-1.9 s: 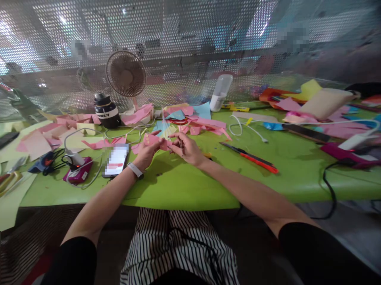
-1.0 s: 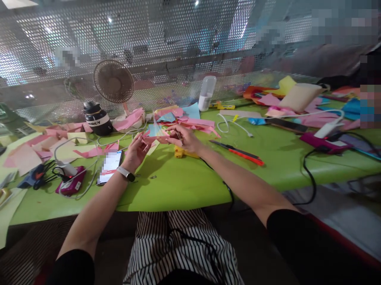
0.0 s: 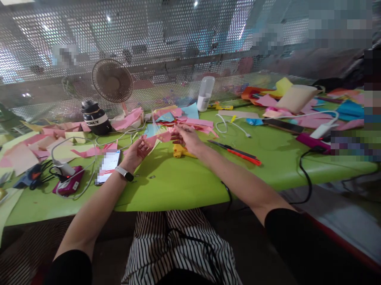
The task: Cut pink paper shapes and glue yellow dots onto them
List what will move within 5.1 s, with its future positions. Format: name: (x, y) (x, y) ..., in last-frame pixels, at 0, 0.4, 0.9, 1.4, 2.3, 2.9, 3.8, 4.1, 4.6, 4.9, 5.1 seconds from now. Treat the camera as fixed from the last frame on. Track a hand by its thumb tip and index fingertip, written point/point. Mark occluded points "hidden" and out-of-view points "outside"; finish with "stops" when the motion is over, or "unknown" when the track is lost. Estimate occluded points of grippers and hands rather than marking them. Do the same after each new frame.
small pink paper cutout with yellow dots: (160, 138) (159, 141) (184, 112) (174, 115) (171, 112) stops
large pink paper cutout with yellow dots: (196, 123) (196, 123) (196, 123) (196, 123) (196, 123) (184, 121) (159, 147) (148, 136) (183, 99) (192, 103) (188, 110)
small metal scissors: (179, 133) (179, 140) (202, 111) (189, 111) (191, 114) (187, 122) (176, 143) (177, 137) (202, 103) (211, 102) (206, 104)
left hand: (144, 136)/(144, 137) (145, 137)/(144, 138) (145, 138)/(146, 137) (150, 141)/(150, 140) (153, 143)/(153, 142) (164, 155)/(164, 154) (155, 145)/(154, 143) (146, 139)/(143, 139) (150, 141)/(150, 137) (154, 142)/(154, 139) (153, 142)/(153, 139)
right hand: (172, 123)/(176, 130) (166, 139)/(166, 139) (190, 108)/(194, 111) (177, 114)/(183, 114) (183, 114)/(182, 116) (192, 123)/(188, 121) (168, 148)/(166, 150) (166, 141)/(167, 138) (191, 108)/(195, 108) (201, 108)/(204, 108) (198, 111)/(201, 111)

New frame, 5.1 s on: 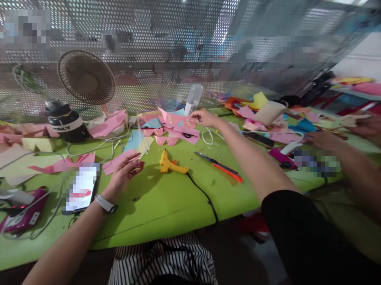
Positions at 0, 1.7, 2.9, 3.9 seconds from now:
large pink paper cutout with yellow dots: (177, 121) (183, 134) stops
small metal scissors: (196, 117) (198, 156) stops
left hand: (139, 161)/(139, 154) (141, 162)/(141, 159) (40, 156)/(49, 157) (146, 164)/(147, 167)
right hand: (187, 122)/(190, 123) (185, 144)/(175, 142) (155, 162)/(157, 162) (176, 113)/(178, 111)

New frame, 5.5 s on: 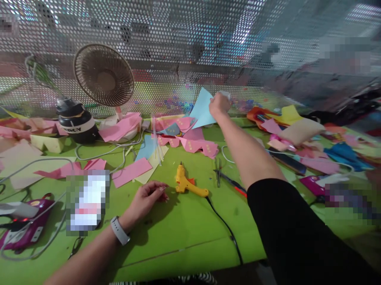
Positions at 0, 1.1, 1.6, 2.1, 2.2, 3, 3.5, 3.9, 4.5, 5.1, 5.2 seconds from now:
light blue paper sheet: (202, 110) outside (171, 260) (167, 255) (166, 252) (169, 246) (155, 223) (163, 214) (160, 206) (160, 199) (161, 202)
yellow hot glue gun: (187, 184) (187, 184) (185, 178) (193, 159) (197, 156) (206, 158) stops
left hand: (168, 187)/(167, 188) (125, 218)/(116, 195) (138, 261)/(150, 254) (123, 263)/(145, 252) (127, 257)/(144, 246) (143, 278)/(167, 261) (148, 258)/(167, 237) (161, 250)/(161, 234) (149, 219)/(142, 230) (147, 209)/(141, 210) (147, 212)/(141, 213)
right hand: (211, 97)/(212, 99) outside (188, 192)/(178, 179) (198, 163)/(189, 155) (204, 160)/(195, 153) (188, 242)/(173, 210) (212, 279)/(189, 246) (210, 242)/(199, 233) (194, 206)/(189, 187) (187, 250)/(175, 205) (189, 253)/(175, 208)

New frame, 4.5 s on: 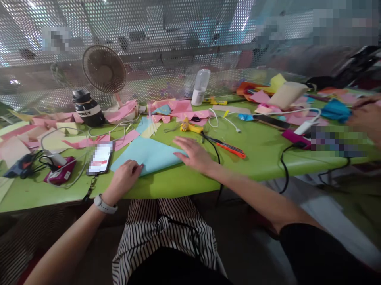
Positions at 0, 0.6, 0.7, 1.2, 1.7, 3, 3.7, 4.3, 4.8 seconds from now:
left hand: (142, 165)/(136, 173) (140, 162)/(137, 165) (140, 163)/(137, 167) (140, 165)/(136, 168) (139, 164)/(135, 167) (138, 167)/(135, 173) (136, 171)/(132, 176) (133, 169)/(130, 176) (139, 168)/(134, 175)
right hand: (174, 153)/(171, 142) (170, 183)/(163, 160) (170, 184)/(163, 161) (169, 179)/(160, 158) (169, 183)/(160, 161) (172, 190)/(163, 167) (170, 183)/(164, 163) (169, 182)/(167, 159) (170, 184)/(168, 162)

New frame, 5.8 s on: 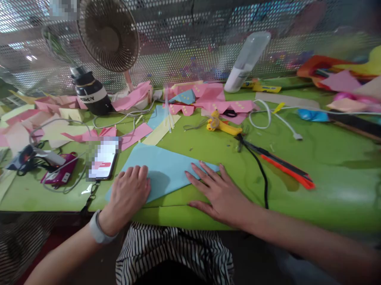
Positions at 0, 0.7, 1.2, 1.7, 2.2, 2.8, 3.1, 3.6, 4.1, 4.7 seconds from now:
light blue paper sheet: (161, 169) (155, 167) (156, 160) (155, 163) (158, 164) (158, 166) (157, 166) (160, 166) (159, 166) (152, 163)
left hand: (147, 178)/(147, 174) (160, 186)/(181, 182) (166, 184)/(181, 179) (194, 217)/(183, 174) (185, 225)/(173, 177) (164, 230)/(157, 184) (157, 231)/(152, 185) (148, 230)/(144, 186) (149, 230)/(145, 188) (167, 189)/(161, 187)
right hand: (188, 204)/(185, 174) (184, 198)/(182, 172) (185, 188)/(184, 167) (183, 185)/(182, 166) (191, 189)/(195, 165) (167, 202)/(168, 169) (199, 192)/(202, 164) (183, 154)/(188, 142) (169, 152)/(173, 148) (162, 187)/(181, 183)

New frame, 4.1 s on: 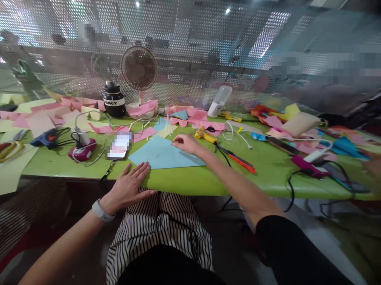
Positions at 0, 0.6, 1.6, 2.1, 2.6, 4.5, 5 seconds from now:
light blue paper sheet: (163, 154) (160, 149) (171, 149) (174, 150) (167, 149) (176, 106) (175, 164)
left hand: (155, 193)/(152, 167) (169, 168)/(164, 167) (175, 167)/(162, 164) (175, 167)/(161, 164) (191, 169)/(175, 169) (155, 135)/(145, 118) (148, 166)/(156, 166)
right hand: (171, 146)/(173, 144) (165, 168)/(178, 166) (199, 167)/(214, 164) (202, 157)/(213, 155) (191, 167)/(204, 166) (196, 111)/(200, 107) (198, 166)/(192, 164)

